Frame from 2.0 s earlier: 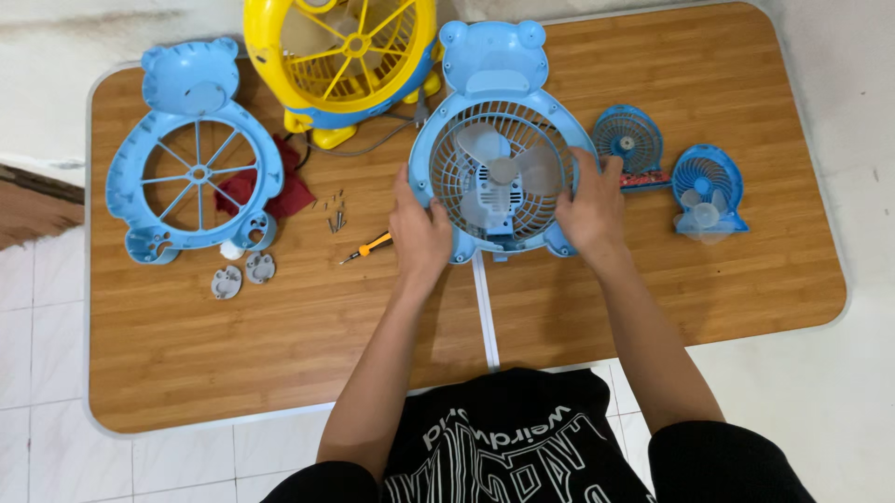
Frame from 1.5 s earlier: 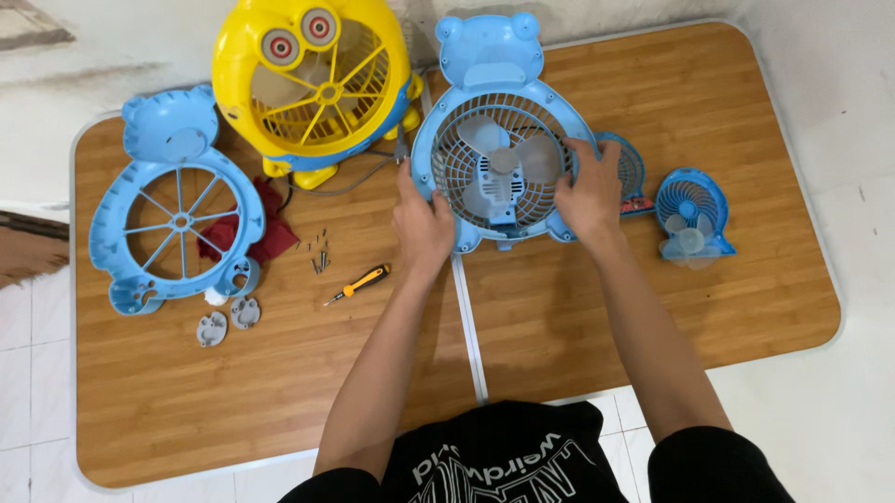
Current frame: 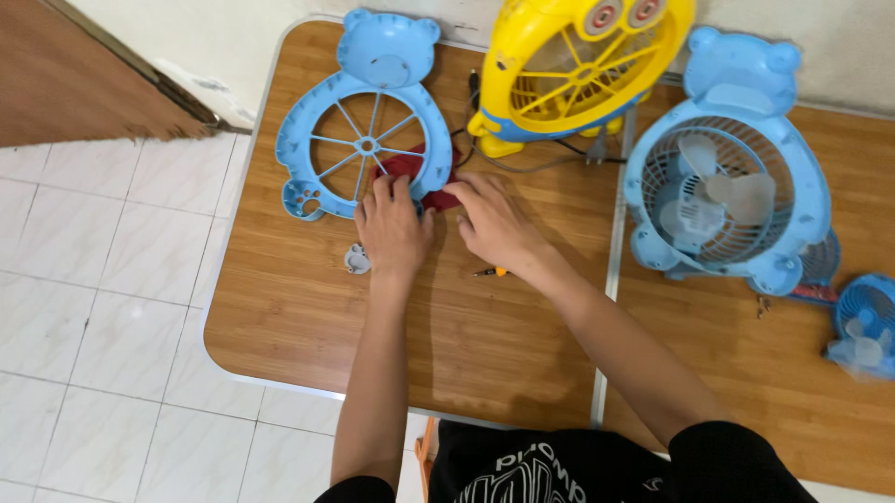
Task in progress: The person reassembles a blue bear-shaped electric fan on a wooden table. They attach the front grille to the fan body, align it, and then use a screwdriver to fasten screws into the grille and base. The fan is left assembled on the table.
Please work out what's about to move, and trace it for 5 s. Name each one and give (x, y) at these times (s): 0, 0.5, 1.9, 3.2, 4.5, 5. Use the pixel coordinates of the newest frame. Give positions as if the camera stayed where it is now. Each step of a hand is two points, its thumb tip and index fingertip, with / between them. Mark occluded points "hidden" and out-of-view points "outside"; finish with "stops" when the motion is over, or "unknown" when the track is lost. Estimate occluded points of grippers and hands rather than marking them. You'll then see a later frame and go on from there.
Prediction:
blue bear-shaped front grille: (368, 142) (345, 141) (645, 279) (592, 293) (583, 285) (588, 291)
left hand: (431, 212)/(404, 175) (413, 209)/(388, 188) (588, 326)/(603, 275) (567, 302)/(579, 276) (459, 278)/(461, 274) (425, 262)/(411, 241)
right hand: (463, 220)/(448, 187) (462, 205)/(451, 168) (630, 301)/(653, 268) (581, 309)/(590, 269) (558, 284)/(574, 282) (515, 273)/(524, 245)

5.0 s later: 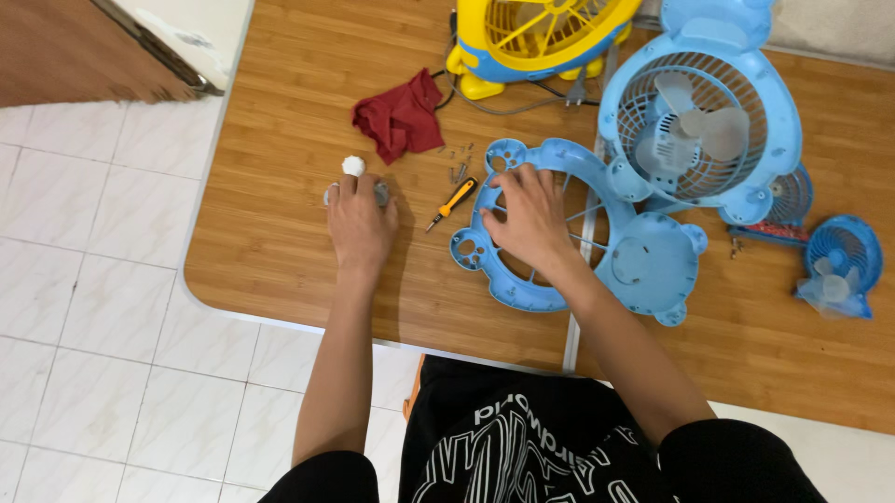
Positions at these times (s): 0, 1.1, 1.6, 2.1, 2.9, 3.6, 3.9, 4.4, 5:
gray paw-shaped insert: (379, 193) (492, 181) (529, 189) (519, 187) (516, 190) (484, 259) (481, 259) (481, 264) (485, 268)
left hand: (394, 204)/(378, 182) (489, 204)/(488, 191) (525, 208)/(524, 192) (511, 185)/(510, 176) (509, 192)/(508, 175) (479, 244)/(480, 238) (470, 251)/(472, 243) (472, 255)/(472, 251) (483, 270)/(485, 259)
right hand: (484, 212)/(493, 183) (508, 207)/(514, 181) (537, 192)/(538, 174) (526, 192)/(534, 169) (523, 196)/(527, 172) (493, 269)/(496, 258) (492, 270)/(492, 261) stops

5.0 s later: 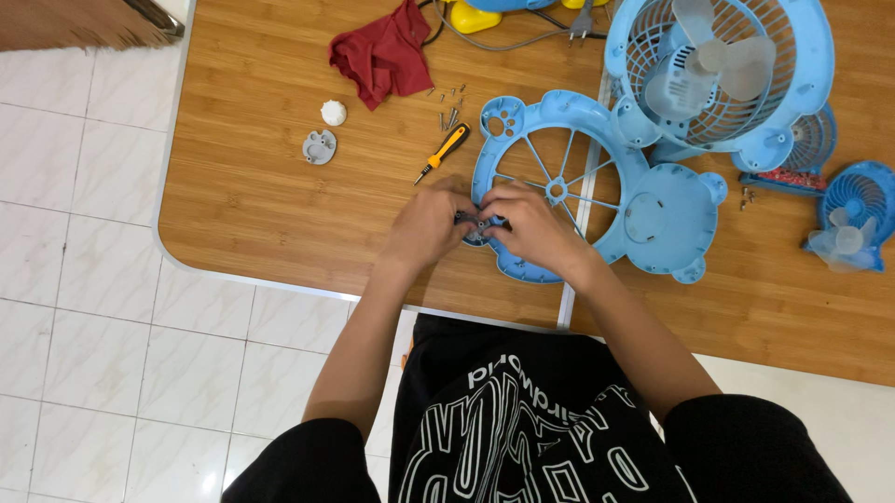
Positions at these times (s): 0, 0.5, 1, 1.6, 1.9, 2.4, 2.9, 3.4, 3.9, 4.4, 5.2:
blue bear-shaped front grille: (558, 190) (558, 190) (558, 190) (558, 190) (558, 190) (558, 190) (558, 190) (559, 197) (560, 201) (565, 222) (565, 222)
gray paw-shaped insert: (477, 228) (479, 226) (472, 224) (475, 229) (472, 232) (485, 247) stops
gray paw-shaped insert: (319, 147) (319, 147) (319, 147) (319, 147) (319, 147) (319, 147) (324, 149) (405, 117) (510, 141) (517, 149) (513, 150)
left hand: (473, 230)/(475, 217) (469, 225)/(473, 220) (466, 210)/(471, 195) (465, 212)/(460, 201) (464, 213)/(461, 203) (386, 158)/(369, 130) (339, 154)/(316, 137) (426, 139)/(395, 93) (508, 162)/(504, 120) (510, 169)/(516, 123) (508, 172)/(506, 149)
right hand: (485, 235)/(482, 222) (488, 229)/(483, 222) (486, 233)/(486, 225) (481, 235)/(479, 227) (479, 236)/(476, 227) (415, 175)/(414, 158) (397, 170)/(393, 154) (491, 138)/(486, 121) (532, 173)/(538, 145) (534, 181)/(531, 152) (520, 167)/(518, 151)

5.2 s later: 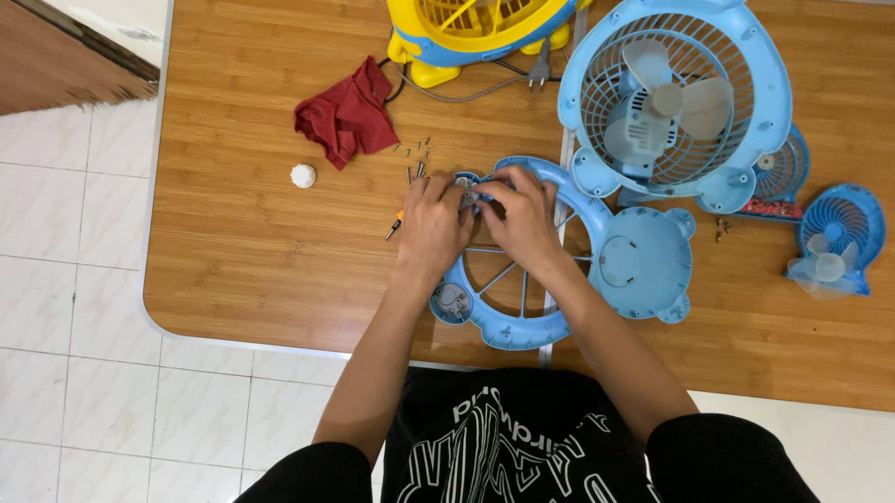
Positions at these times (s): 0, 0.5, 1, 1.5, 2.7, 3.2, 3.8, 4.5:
left hand: (469, 211)/(464, 190) (462, 213)/(456, 194) (453, 200)/(449, 188) (468, 207)/(465, 188) (466, 202)/(464, 195) (461, 205)/(457, 194) (449, 199)/(448, 187) (451, 207)/(445, 195)

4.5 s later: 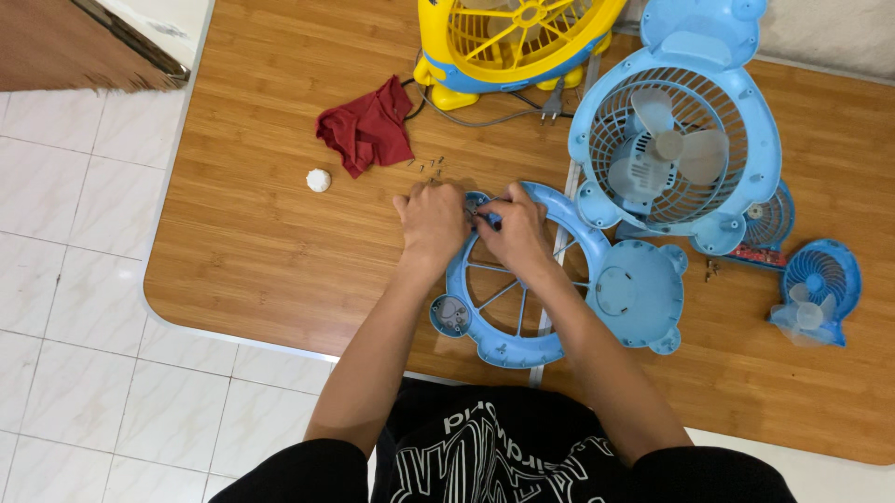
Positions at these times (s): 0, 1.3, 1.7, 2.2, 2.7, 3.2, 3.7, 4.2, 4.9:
blue bear-shaped front grille: (529, 277) (528, 275) (528, 269) (529, 252) (530, 256) stops
gray paw-shaped insert: (474, 210) (471, 208) (472, 202) (483, 186) stops
orange and black screwdriver: hidden hidden hidden (430, 204) (399, 194) (385, 195) (385, 193) (389, 194) (443, 197)
small metal screw: hidden hidden hidden hidden hidden hidden hidden (428, 183) (500, 193)
left hand: (460, 221)/(455, 210) (456, 216)/(449, 202) (466, 208)/(448, 195) (442, 221)/(416, 199) (406, 200)/(379, 165) (388, 197)/(359, 165) (392, 196)/(362, 163) (395, 197)/(366, 164) (449, 204)/(420, 172)
right hand: (475, 222)/(478, 212) (477, 219)/(479, 215) (478, 214)/(482, 208) (481, 194)/(486, 192) (470, 191)/(472, 189) (444, 179)/(441, 170) (430, 199)/(430, 185) (430, 190)/(431, 183) (501, 199)/(502, 191)

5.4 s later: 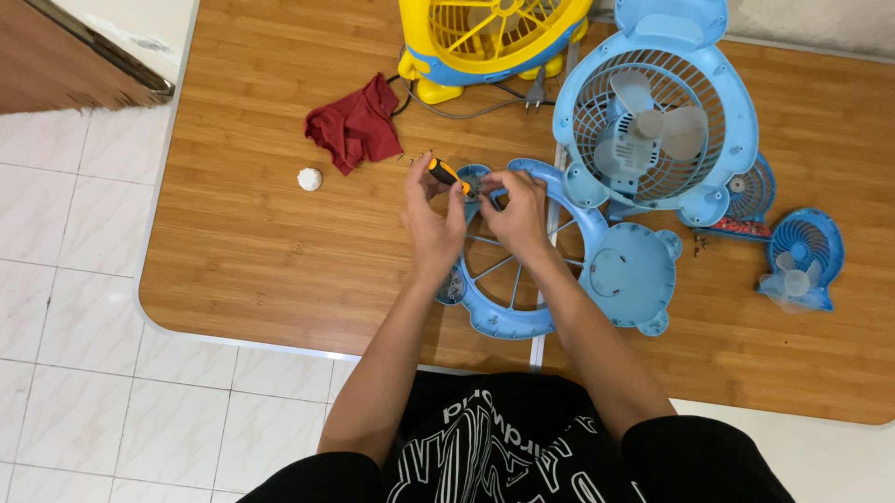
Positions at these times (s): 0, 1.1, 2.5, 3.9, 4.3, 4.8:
orange and black screwdriver: (452, 177) (466, 172) (479, 162) (487, 157) (483, 167) (487, 158)
left hand: (457, 185)/(427, 154) (469, 182)/(448, 152) (481, 171)/(479, 137) (491, 170)/(481, 149) (484, 176)/(487, 147) (490, 168)/(480, 147)
right hand: (482, 200)/(486, 181) (486, 196)/(495, 173) (482, 186)/(488, 169) (482, 158)/(502, 148) (492, 162)/(485, 153) (482, 161)/(504, 152)

